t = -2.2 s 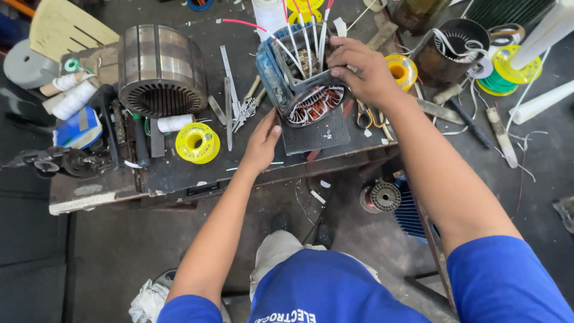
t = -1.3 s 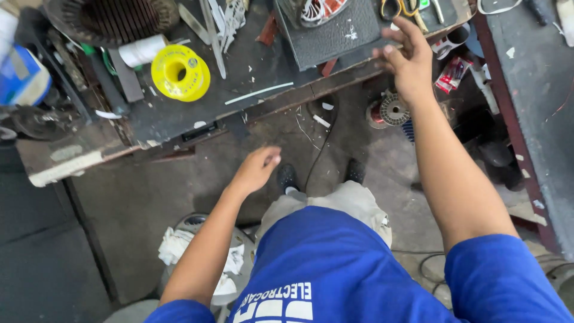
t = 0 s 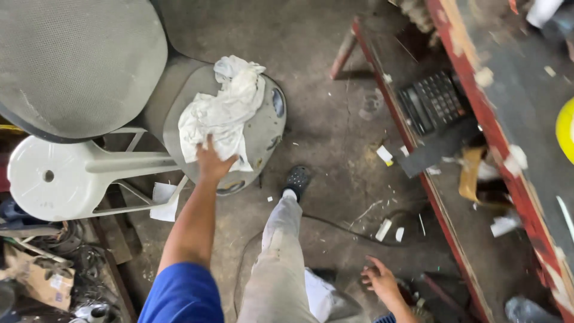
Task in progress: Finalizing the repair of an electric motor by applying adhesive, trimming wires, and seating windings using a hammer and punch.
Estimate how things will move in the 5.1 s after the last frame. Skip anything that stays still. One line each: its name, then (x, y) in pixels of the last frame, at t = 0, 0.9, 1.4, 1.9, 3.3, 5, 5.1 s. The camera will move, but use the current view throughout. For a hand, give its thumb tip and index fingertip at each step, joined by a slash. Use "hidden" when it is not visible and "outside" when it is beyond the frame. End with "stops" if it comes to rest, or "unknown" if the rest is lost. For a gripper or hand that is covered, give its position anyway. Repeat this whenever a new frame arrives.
white rag: (220, 112) (324, 112) (374, 59) (391, 66) stops
gray office chair: (161, 94) (161, 94) (161, 94) (149, 97) (284, 227) outside outside
left hand: (238, 157)/(210, 134) (306, 95)/(319, 95) (298, 54)/(304, 49) outside (171, 282)/outside outside outside/(227, 320)
right hand: (367, 268)/(366, 258) (320, 89)/(315, 91) (424, 49)/(423, 49) (321, 130)/(320, 131) (392, 313)/(394, 308) outside/(352, 317) outside

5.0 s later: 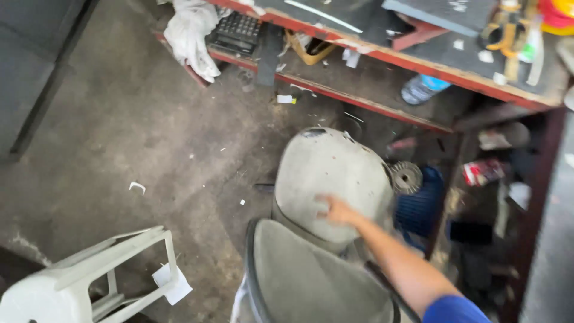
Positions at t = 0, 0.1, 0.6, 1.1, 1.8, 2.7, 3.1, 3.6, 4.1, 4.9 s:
gray office chair: (323, 229) (323, 237) (300, 262) outside (336, 279) hidden hidden hidden hidden hidden
left hand: (193, 306)/(192, 287) (214, 284)/(214, 266) (257, 248)/(245, 219) outside (286, 90)/(288, 90) (320, 127)/(310, 133) (357, 115)/(360, 116) (389, 98)/(395, 92) outside outside
right hand: (317, 214)/(316, 198) (303, 262)/(304, 246) outside outside (296, 131)/(307, 124) (365, 168)/(371, 174) (365, 112)/(364, 113) (391, 105)/(389, 100) (485, 72)/(480, 68) (465, 50)/(469, 48)

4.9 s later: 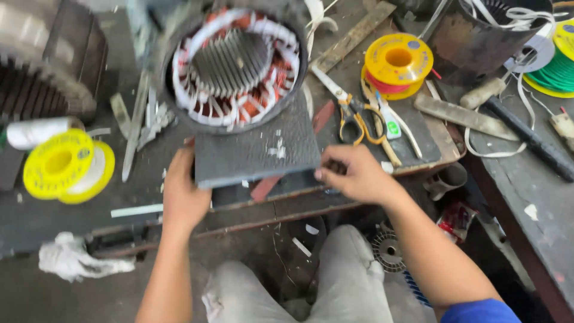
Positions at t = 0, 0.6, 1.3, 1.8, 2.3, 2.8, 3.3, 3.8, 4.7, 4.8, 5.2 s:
blue electric motor housing with windings: (229, 58) outside stops
dark maroon flat strip: hidden hidden (302, 11) (314, 11) outside outside (430, 89) (370, 213) (334, 276) (333, 268) (331, 236)
black-handled mallet with white head: (518, 126) (518, 126) (518, 126) (518, 126) (518, 126) (518, 126) (518, 126) (518, 126) (515, 121) (512, 122) (544, 117)
black textured square pad: (256, 135) (245, 158) stops
left hand: (209, 160)/(209, 149) (199, 118)/(208, 141) (351, 38)/(342, 31) (353, 39)/(343, 32) outside outside (426, 115)/(415, 92) (351, 233)/(354, 237) (315, 293)/(316, 283) (314, 287)/(314, 276) (312, 260)/(313, 245)
right hand: (319, 174)/(322, 170) (387, 50)/(386, 52) outside (333, 17)/(333, 7) outside outside (457, 62)/(451, 64) (402, 207)/(400, 191) (546, 163)/(558, 143) (547, 165)/(560, 146) outside/(571, 145)

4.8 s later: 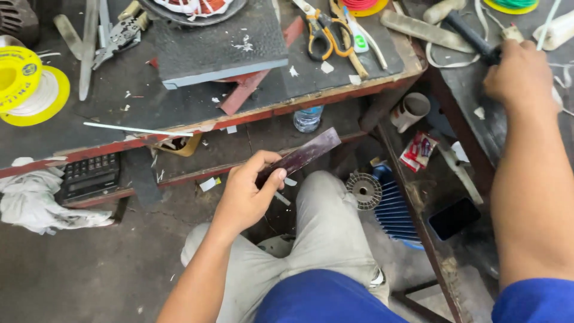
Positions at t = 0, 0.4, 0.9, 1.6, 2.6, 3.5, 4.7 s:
dark maroon flat strip: (300, 156) (297, 126) (296, 110) (312, 155) (302, 5) outside outside
black-handled mallet with white head: (468, 34) (494, 25) (458, 87) (353, 152) (277, 16) outside outside
left hand: (282, 171)/(282, 166) (280, 148)/(281, 138) (279, 132)/(281, 117) (303, 177)/(309, 172) (276, 62)/(273, 72) outside outside
right hand: (495, 70)/(507, 52) (520, 46)/(517, 49) (524, 152)/(517, 158) (367, 113)/(336, 118) (348, 122)/(314, 61) (391, 3)/outside outside

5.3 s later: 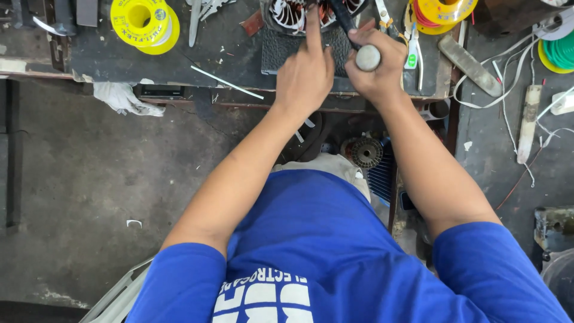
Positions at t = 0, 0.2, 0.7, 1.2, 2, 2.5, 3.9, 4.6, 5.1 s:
black-handled mallet with white head: (352, 29) (357, 32) (367, 46) (371, 47) (366, 38) (355, 37) (350, 29) (349, 34) (346, 33)
left hand: (331, 50)/(312, 8) (322, 48)/(313, 8) (314, 32)/(316, 26) (312, 28)/(319, 24) (328, 62)/(316, 22) (329, 68)/(317, 22) (330, 67)/(316, 22) (333, 70)/(319, 26) (338, 66)/(323, 25)
right hand: (353, 50)/(354, 42) (354, 46)/(355, 35) (352, 43)/(353, 30) (351, 39)/(352, 26) (372, 52)/(370, 40) (366, 50)/(367, 41) (358, 42)/(360, 32) (369, 45)/(365, 35) (368, 44)/(365, 35)

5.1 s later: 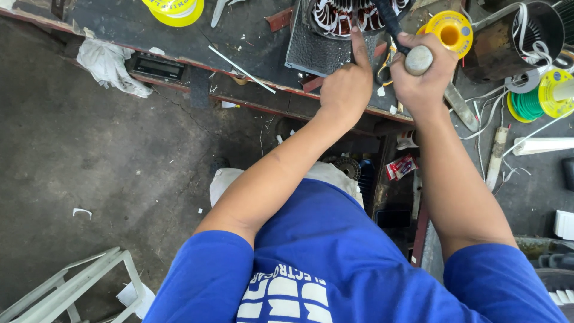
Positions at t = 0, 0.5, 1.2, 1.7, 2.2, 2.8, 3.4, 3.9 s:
blue electric motor housing with windings: (352, 16) (352, 16) (352, 16) (352, 16) (352, 16) (352, 16) (352, 16) outside
dark maroon flat strip: (353, 47) (353, 47) hidden hidden hidden (300, 103) outside outside
black-handled mallet with white head: (399, 32) (395, 33) (387, 37) (387, 15) (378, 22) (452, 135) (479, 144) (478, 132)
left hand: (357, 74)/(354, 32) (358, 73)/(354, 31) (365, 70)/(357, 26) (358, 37)/outside (354, 18)/outside (284, 118)/(289, 109) (263, 13)/outside outside
right hand: (401, 54)/(401, 44) (400, 56)/(399, 45) (397, 60)/(397, 50) (386, 48)/(389, 33) (378, 37)/(384, 16) (454, 158)/(459, 144) (451, 134)/(464, 127) outside

